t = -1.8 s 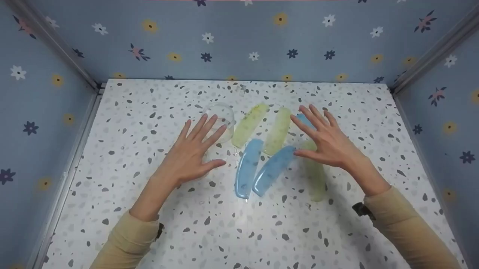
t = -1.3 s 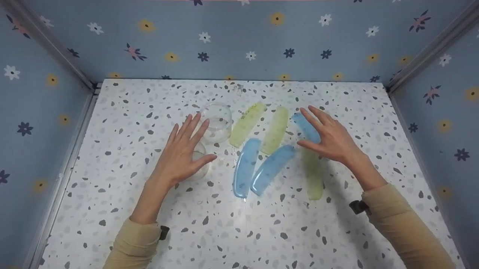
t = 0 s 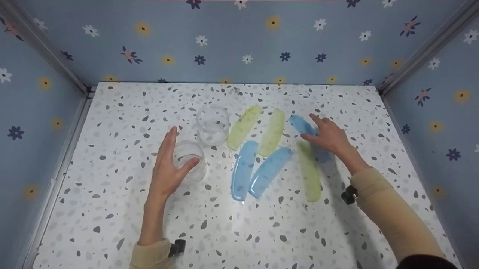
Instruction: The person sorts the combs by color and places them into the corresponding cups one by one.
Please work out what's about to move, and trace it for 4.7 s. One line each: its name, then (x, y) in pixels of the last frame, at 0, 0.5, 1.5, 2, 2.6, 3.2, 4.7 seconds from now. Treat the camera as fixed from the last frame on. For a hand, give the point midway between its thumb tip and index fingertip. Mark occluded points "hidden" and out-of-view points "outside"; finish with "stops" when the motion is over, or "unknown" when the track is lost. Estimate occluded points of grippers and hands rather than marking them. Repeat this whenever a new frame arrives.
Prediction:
clear plastic cup: (189, 161) (189, 161) (189, 160) (197, 160) (207, 162) (212, 163) (215, 163)
blue comb: (311, 135) (311, 135) (309, 134) (308, 133) (309, 128) (311, 119) (271, 104)
left hand: (182, 140) (184, 145) (182, 153) (192, 154) (202, 156) (206, 157) (208, 157)
right hand: (301, 121) (302, 125) (301, 127) (302, 127) (305, 120) (308, 108) (267, 94)

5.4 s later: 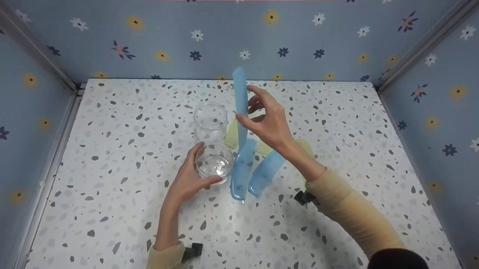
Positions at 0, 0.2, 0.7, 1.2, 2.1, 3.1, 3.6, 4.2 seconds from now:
blue comb: (241, 107) (233, 111) (218, 122) (210, 131) (209, 147) stops
right hand: (236, 98) (228, 102) (213, 114) (207, 126) (205, 140) (240, 139) (248, 145) (255, 157)

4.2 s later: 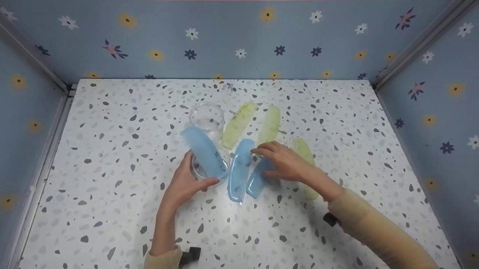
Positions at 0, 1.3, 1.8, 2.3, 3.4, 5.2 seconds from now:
blue comb: (263, 173) (264, 171) (264, 171) (262, 165) (260, 134) hidden
right hand: (252, 158) (258, 168) (260, 167) (260, 160) (256, 132) unknown

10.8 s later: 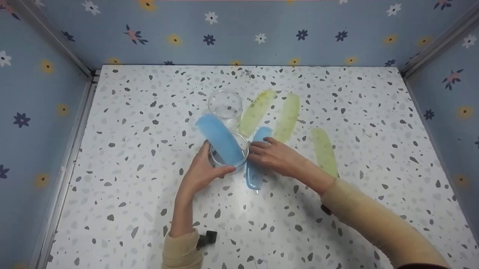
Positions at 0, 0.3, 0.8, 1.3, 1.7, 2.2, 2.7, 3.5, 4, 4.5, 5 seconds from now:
blue comb: (256, 158) (257, 158) (257, 158) (258, 159) (259, 159) (262, 146) (265, 125) (262, 110) (247, 114) (240, 120) (234, 127)
right hand: (250, 153) (250, 153) (251, 151) (255, 149) (259, 147) (264, 136) (263, 122) (255, 110) (241, 114) (234, 120) (230, 126)

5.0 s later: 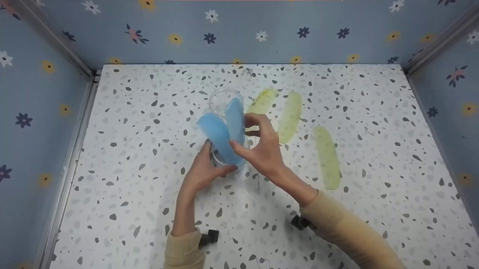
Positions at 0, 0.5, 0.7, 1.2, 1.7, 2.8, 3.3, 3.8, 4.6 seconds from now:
clear plastic cup: (229, 150) (229, 150) (229, 149) (230, 149) (230, 149) (209, 145) (198, 143) (193, 140) (185, 135)
blue comb: (220, 138) (220, 138) (220, 138) (220, 138) (221, 138) (198, 133) (185, 131) (179, 129) (168, 125)
blue comb: (221, 137) (221, 137) (221, 137) (221, 137) (222, 137) (199, 133) (186, 130) (179, 128) (169, 124)
blue comb: (236, 126) (227, 135) (222, 136) (222, 137) (222, 137) (198, 131) (186, 129) (179, 127) (168, 123)
left hand: (223, 146) (222, 145) (222, 145) (222, 146) (221, 146) (200, 140) (186, 138) unknown
right hand: (231, 125) (228, 133) (229, 133) (239, 130) (256, 128) (297, 125) (311, 126) unknown

